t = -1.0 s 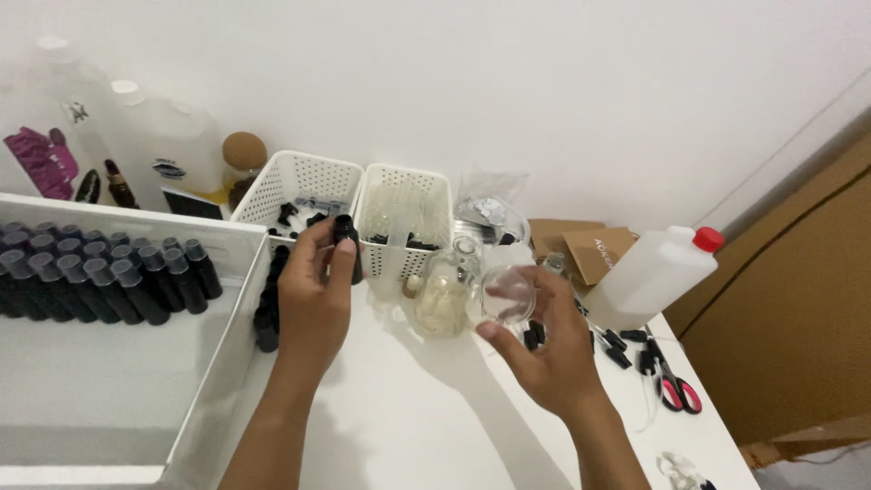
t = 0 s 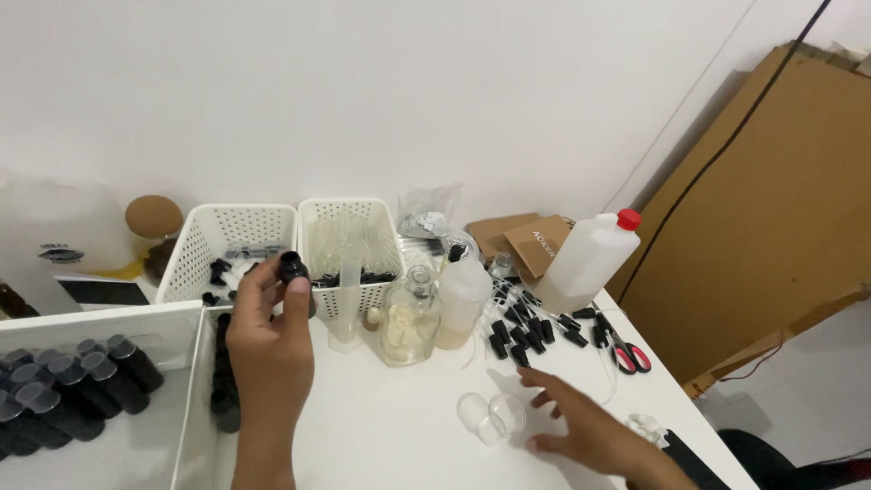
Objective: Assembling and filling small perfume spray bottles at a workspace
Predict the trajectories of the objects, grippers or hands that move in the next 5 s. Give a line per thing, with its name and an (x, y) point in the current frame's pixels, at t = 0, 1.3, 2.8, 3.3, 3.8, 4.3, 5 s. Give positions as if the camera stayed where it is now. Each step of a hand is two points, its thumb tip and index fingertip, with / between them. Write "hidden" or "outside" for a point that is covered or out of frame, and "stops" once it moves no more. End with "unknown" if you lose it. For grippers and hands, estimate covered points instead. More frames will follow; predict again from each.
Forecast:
small black bottle: (295, 280) (317, 281) (289, 293) (277, 290) (278, 313) (291, 318) (319, 286)
black spray pump with dip tube: hidden (445, 262) (314, 253) (295, 242) (255, 249) (272, 250) (276, 242)
left hand: (297, 284)/(285, 259) (325, 286)/(318, 258) (301, 277)/(304, 260) (280, 278)/(292, 260) (258, 282)/(292, 282) (278, 293)/(313, 284) (326, 281)/(293, 266)
right hand: (533, 445)/(523, 374) (435, 268)/(437, 258) (310, 266)/(306, 257) (279, 261)/(309, 255) (225, 282)/(269, 269) (264, 251)/(249, 275) (241, 252)/(240, 272)

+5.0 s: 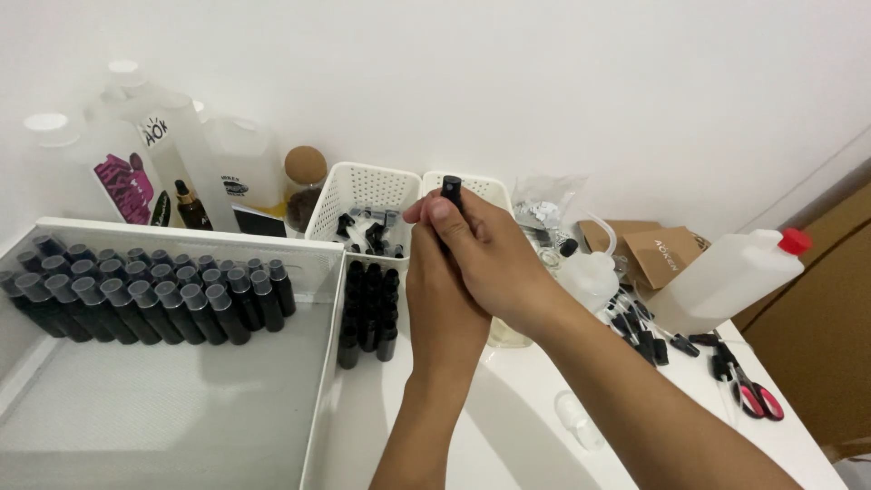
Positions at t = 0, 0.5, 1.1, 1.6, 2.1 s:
small black bottle: (478, 243) (494, 228) (580, 218) (576, 214) (568, 215)
black spray pump with dip tube: (450, 193) (475, 180) (578, 160) (568, 160) (559, 162)
left hand: (483, 241)/(454, 221) (468, 230)/(444, 202) (410, 171)/(409, 183) (358, 219)/(359, 215) (368, 221)/(362, 209)
right hand: (431, 195)/(415, 216) (502, 244)/(491, 217) (590, 242)/(576, 216) (590, 243)/(566, 215) (585, 242)/(562, 215)

